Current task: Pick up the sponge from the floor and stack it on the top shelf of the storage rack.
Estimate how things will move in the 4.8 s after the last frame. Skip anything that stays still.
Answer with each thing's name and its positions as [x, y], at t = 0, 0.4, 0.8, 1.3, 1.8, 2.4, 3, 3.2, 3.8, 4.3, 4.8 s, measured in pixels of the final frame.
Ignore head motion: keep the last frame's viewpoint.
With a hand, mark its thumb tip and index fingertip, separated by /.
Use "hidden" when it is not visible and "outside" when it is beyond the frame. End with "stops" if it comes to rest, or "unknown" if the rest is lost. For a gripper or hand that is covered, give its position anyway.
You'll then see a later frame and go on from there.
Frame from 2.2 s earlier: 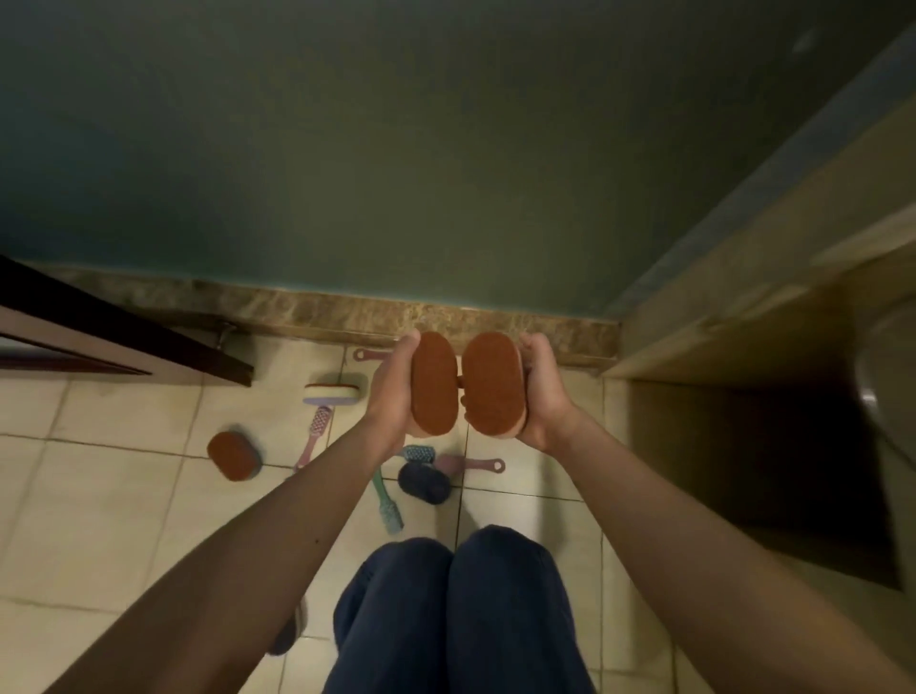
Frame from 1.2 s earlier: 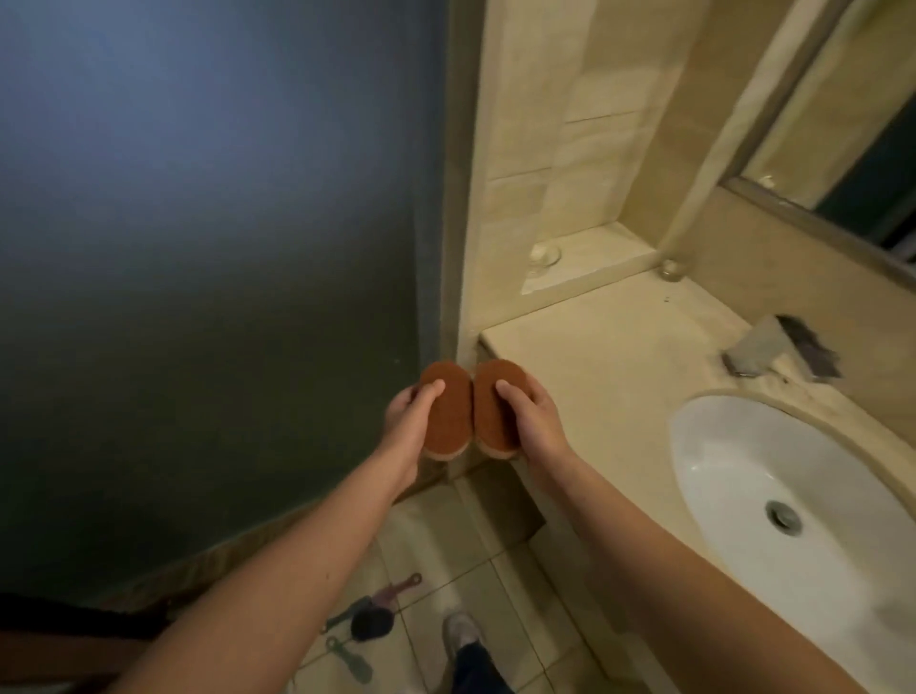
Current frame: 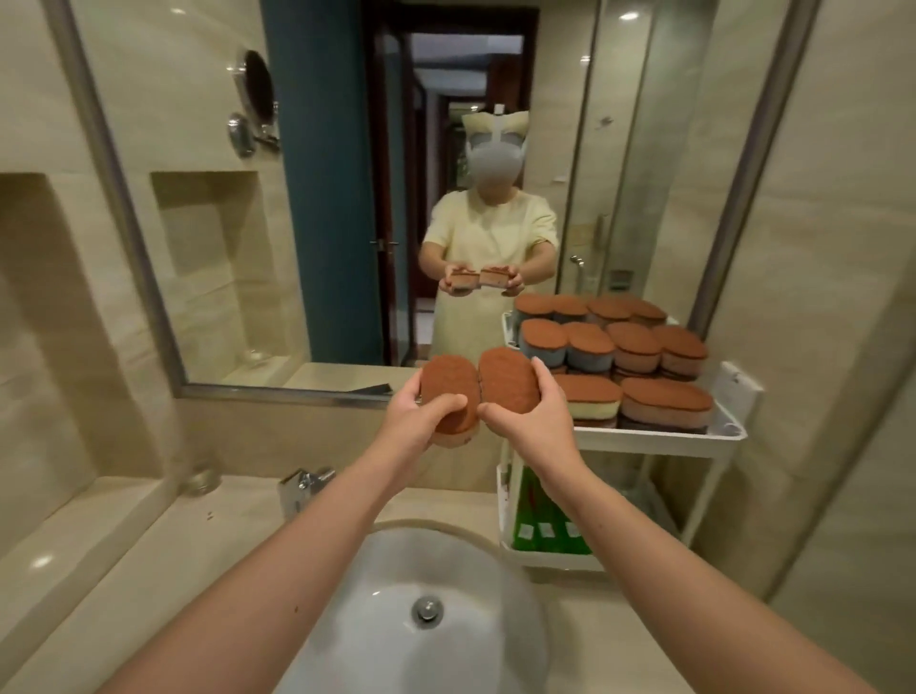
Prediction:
pink oval sponge with brown top: [449, 396] [576, 337] [609, 336] [600, 372] [575, 376] stops
pink oval sponge with brown top: [508, 384] [630, 336] [674, 341] [648, 376] [677, 381] stops
left hand: [466, 397]/[451, 370] [608, 339]/[582, 336] [619, 358]/[585, 316] [593, 378]/[590, 345] [545, 366]/[545, 338] [126, 588]/[130, 546] unknown
right hand: [475, 401]/[531, 353] [599, 347]/[641, 333] [666, 368]/[678, 318] [668, 390]/[645, 357] [580, 368]/[570, 332] [206, 570]/[180, 529] outside unknown

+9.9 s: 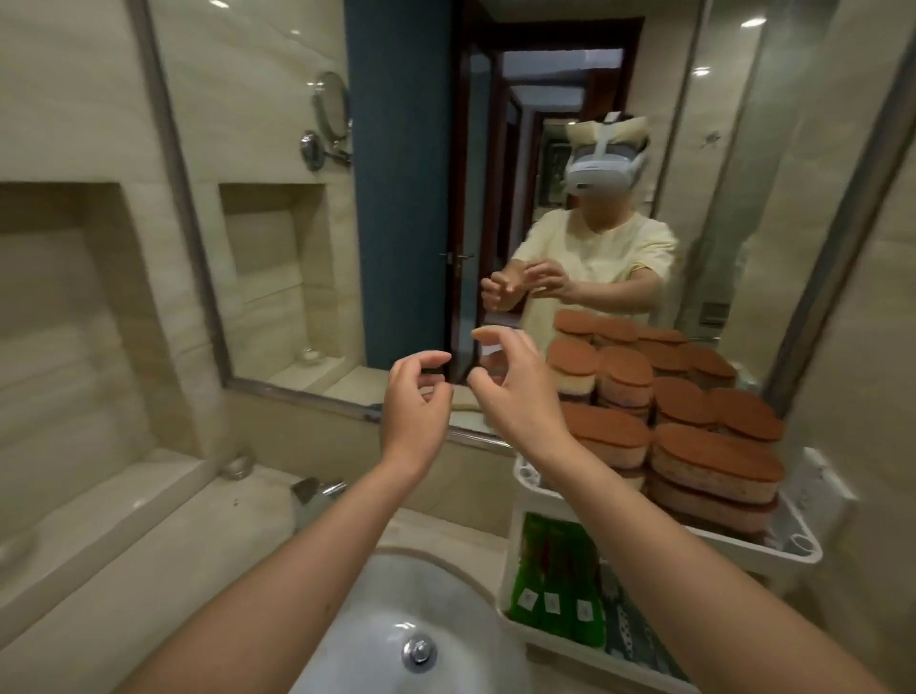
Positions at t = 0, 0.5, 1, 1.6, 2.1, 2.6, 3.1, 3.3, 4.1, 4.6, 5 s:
left hand: [440, 380]/[449, 356] outside unknown
right hand: [475, 367]/[470, 331] [69, 608]/[77, 547] outside unknown

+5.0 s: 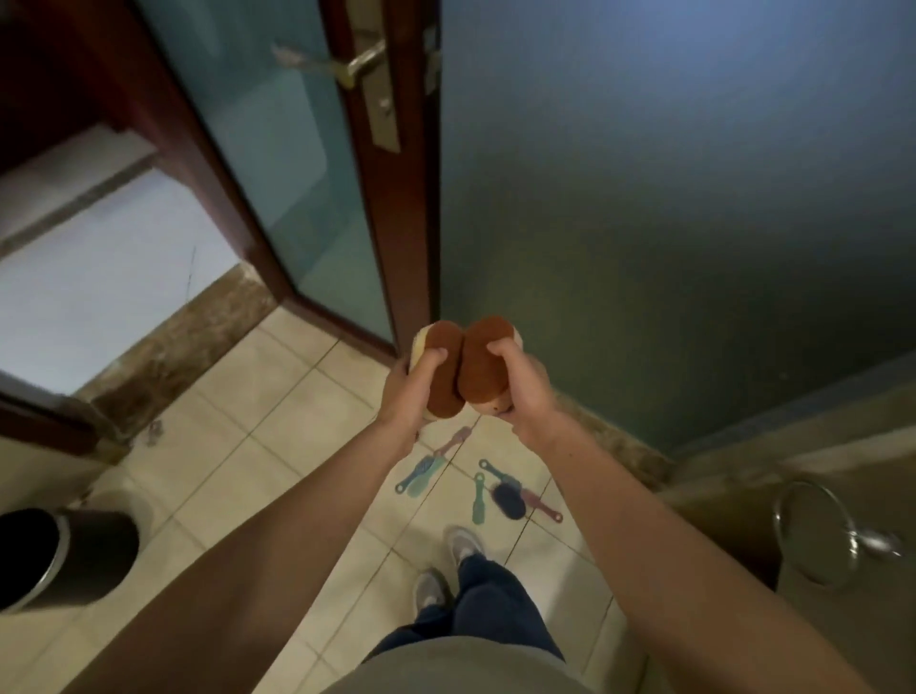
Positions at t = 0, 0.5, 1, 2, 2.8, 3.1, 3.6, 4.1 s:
yellow oval sponge with brown top and dark base: [439, 368] [641, 318] outside hidden hidden hidden hidden hidden
pink oval sponge with brown top and purple base: [488, 361] [718, 345] outside hidden hidden hidden hidden hidden
left hand: [441, 351]/[434, 357] [645, 285]/[625, 281] outside unknown
right hand: [490, 347]/[483, 354] [758, 329]/[748, 315] outside unknown

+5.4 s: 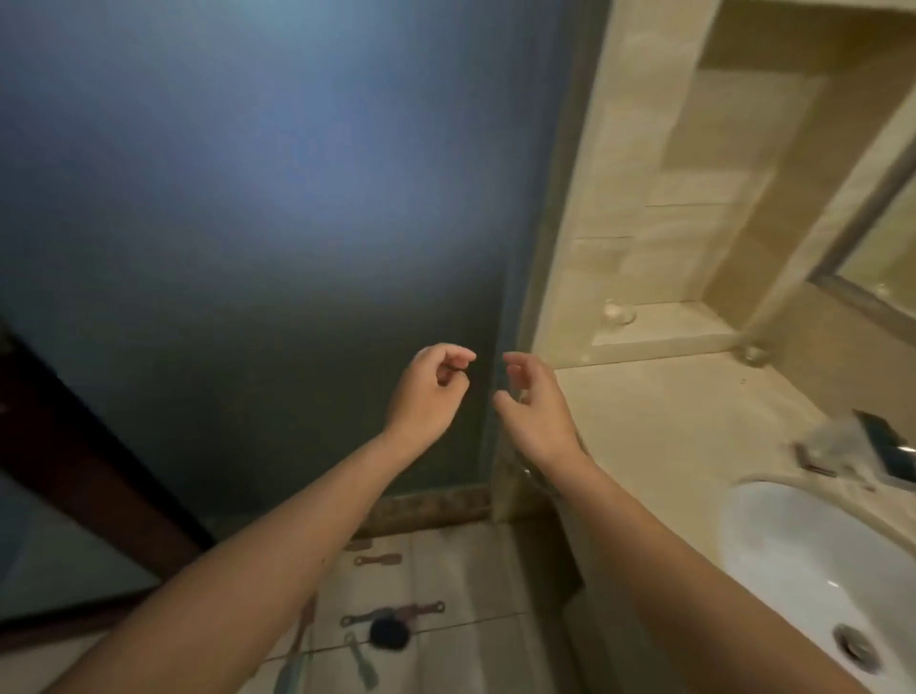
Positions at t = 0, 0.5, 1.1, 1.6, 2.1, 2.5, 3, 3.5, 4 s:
blue oval sponge with brown top: hidden [219, 643] [219, 643] [219, 643] [221, 652] [253, 636] [331, 611] [342, 607] [325, 572]
blue oval sponge with brown top and dark base: [389, 632] [389, 632] [389, 632] [389, 632] [389, 632] [389, 632] [389, 632] [375, 626] [363, 569]
left hand: [458, 377]/[477, 359] [258, 447]/[266, 425] [213, 606]/[214, 584] [226, 656]/[220, 643] [230, 657]/[215, 662] [281, 626]/[266, 620] [360, 617]/[345, 603] [366, 616]/[350, 601] [346, 568]/[336, 565]
right hand: [496, 394]/[501, 355] [301, 445]/[311, 412] [235, 584]/[231, 562] [242, 640]/[236, 625] [248, 650]/[238, 644] [288, 618]/[280, 617] [362, 611]/[363, 604] [368, 642]/[376, 613] [364, 553]/[358, 560]

